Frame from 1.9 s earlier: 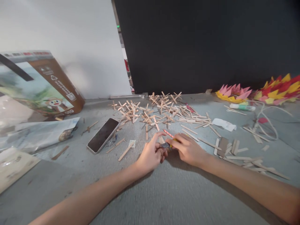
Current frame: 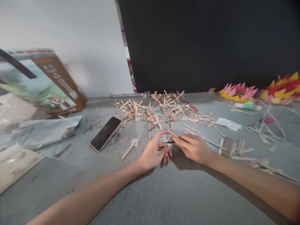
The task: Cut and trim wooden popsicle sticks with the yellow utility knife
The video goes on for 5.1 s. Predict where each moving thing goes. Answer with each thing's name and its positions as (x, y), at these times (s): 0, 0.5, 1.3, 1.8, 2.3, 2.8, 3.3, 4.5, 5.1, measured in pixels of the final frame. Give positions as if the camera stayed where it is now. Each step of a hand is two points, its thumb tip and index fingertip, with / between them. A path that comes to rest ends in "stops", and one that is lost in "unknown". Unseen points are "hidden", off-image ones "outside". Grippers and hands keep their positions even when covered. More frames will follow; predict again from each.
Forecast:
yellow utility knife: (172, 143) (173, 142) (173, 142) (172, 143) (176, 146) (177, 146) (175, 146) (173, 147) (188, 145)
short wooden popsicle stick: (165, 142) (165, 141) (165, 142) (165, 143) (168, 147) (167, 151) stops
left hand: (173, 147)/(171, 134) (173, 146)/(170, 134) (173, 146)/(169, 137) (172, 147)/(169, 137) (173, 153)/(172, 138) (174, 158)/(169, 145) (175, 160)/(169, 144) (171, 159)/(168, 146) (174, 161)/(171, 144)
right hand: (178, 144)/(172, 140) (178, 144)/(172, 140) (177, 144)/(171, 140) (177, 145)/(171, 141) (181, 146)/(175, 143) (182, 147)/(173, 146) (178, 147)/(172, 146) (181, 150)/(173, 148) (188, 149)/(186, 150)

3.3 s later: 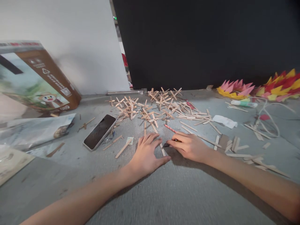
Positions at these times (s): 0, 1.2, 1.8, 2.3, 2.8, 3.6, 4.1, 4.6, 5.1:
yellow utility knife: (170, 144) (169, 146) (184, 143) (182, 146) (182, 146) (177, 144) (168, 144) (176, 144) (174, 144)
right hand: (174, 145)/(168, 144) (177, 148)/(168, 147) (183, 147)/(181, 148) (177, 149)/(185, 152) (176, 149)/(184, 152) (175, 148)/(182, 148) (168, 147)/(174, 144) (171, 149)/(182, 150) (173, 150)/(179, 149)

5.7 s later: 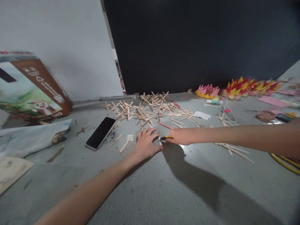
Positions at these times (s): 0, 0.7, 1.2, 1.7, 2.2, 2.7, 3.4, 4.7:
yellow utility knife: (169, 137) (177, 141) (173, 134) (169, 141) (173, 131) (170, 139) stops
left hand: (165, 147)/(161, 136) (165, 147)/(160, 136) (164, 147)/(159, 131) (163, 145)/(160, 130) (163, 145)/(161, 130) (162, 146)/(159, 132) (162, 147)/(163, 131) (162, 147)/(163, 131)
right hand: (166, 140)/(176, 144) (164, 139)/(177, 144) (173, 137)/(168, 134) (172, 143)/(165, 137) (175, 135)/(169, 127) (173, 141)/(166, 137) stops

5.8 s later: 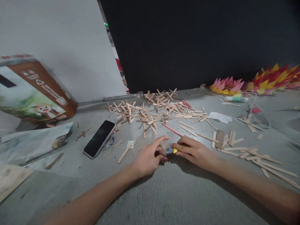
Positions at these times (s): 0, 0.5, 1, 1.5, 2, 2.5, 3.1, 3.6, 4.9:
yellow utility knife: (176, 150) (176, 149) (176, 150) (177, 148) (178, 146) (179, 146) (185, 138) (183, 140) (182, 142)
short wooden popsicle stick: (164, 148) (163, 145) (164, 145) (164, 143) stops
left hand: (164, 158)/(169, 139) (166, 154)/(166, 137) (166, 158)/(168, 140) (170, 155)/(166, 136) (170, 153)/(165, 134) (171, 152)/(165, 134) (170, 151)/(161, 131) (171, 151)/(162, 135) (172, 152)/(163, 137)
right hand: (178, 152)/(170, 146) (180, 151)/(171, 145) (179, 152)/(170, 146) (180, 151)/(172, 143) (182, 149)/(173, 140) (182, 151)/(174, 142) (187, 142)/(179, 133) (186, 143)/(177, 136) (186, 145)/(178, 139)

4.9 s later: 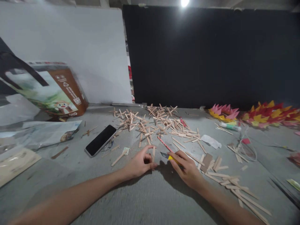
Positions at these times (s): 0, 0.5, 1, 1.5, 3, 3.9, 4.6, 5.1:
yellow utility knife: (171, 158) (170, 158) (169, 157) (170, 157) (165, 160) (165, 160) (168, 157) (173, 174)
short wooden popsicle stick: (154, 155) (153, 156) (151, 152) (152, 153) (154, 156) (154, 156) (154, 157) (159, 166)
left hand: (159, 166)/(155, 150) (159, 165)/(155, 149) (157, 162)/(153, 144) (158, 162)/(153, 146) (157, 165)/(156, 151) (159, 166)/(157, 149) (159, 166)/(157, 148) (159, 174)/(163, 157)
right hand: (173, 161)/(167, 155) (172, 161)/(166, 154) (171, 160)/(166, 154) (172, 161)/(167, 155) (168, 163)/(162, 157) (168, 163)/(161, 156) (170, 161)/(164, 153) (167, 167)/(163, 166)

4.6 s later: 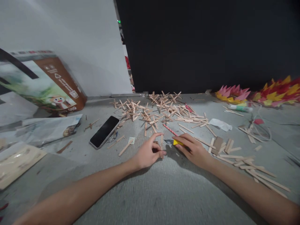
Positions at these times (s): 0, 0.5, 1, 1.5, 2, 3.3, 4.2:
yellow utility knife: (176, 142) (184, 158) (185, 165) (177, 153) (174, 150) stops
short wooden popsicle stick: (162, 144) (167, 152) (170, 155) (163, 145) (162, 145) (163, 148) (163, 150)
left hand: (168, 152)/(164, 135) (169, 160)/(171, 143) (169, 162)/(173, 145) (169, 152)/(165, 136) (168, 151)/(165, 136) (163, 156)/(168, 140) (161, 156)/(169, 140)
right hand: (178, 146)/(172, 139) (176, 153)/(172, 152) (176, 156)/(173, 156) (171, 159)/(170, 146) (175, 151)/(168, 146) (175, 152)/(167, 148) (175, 153)/(166, 148)

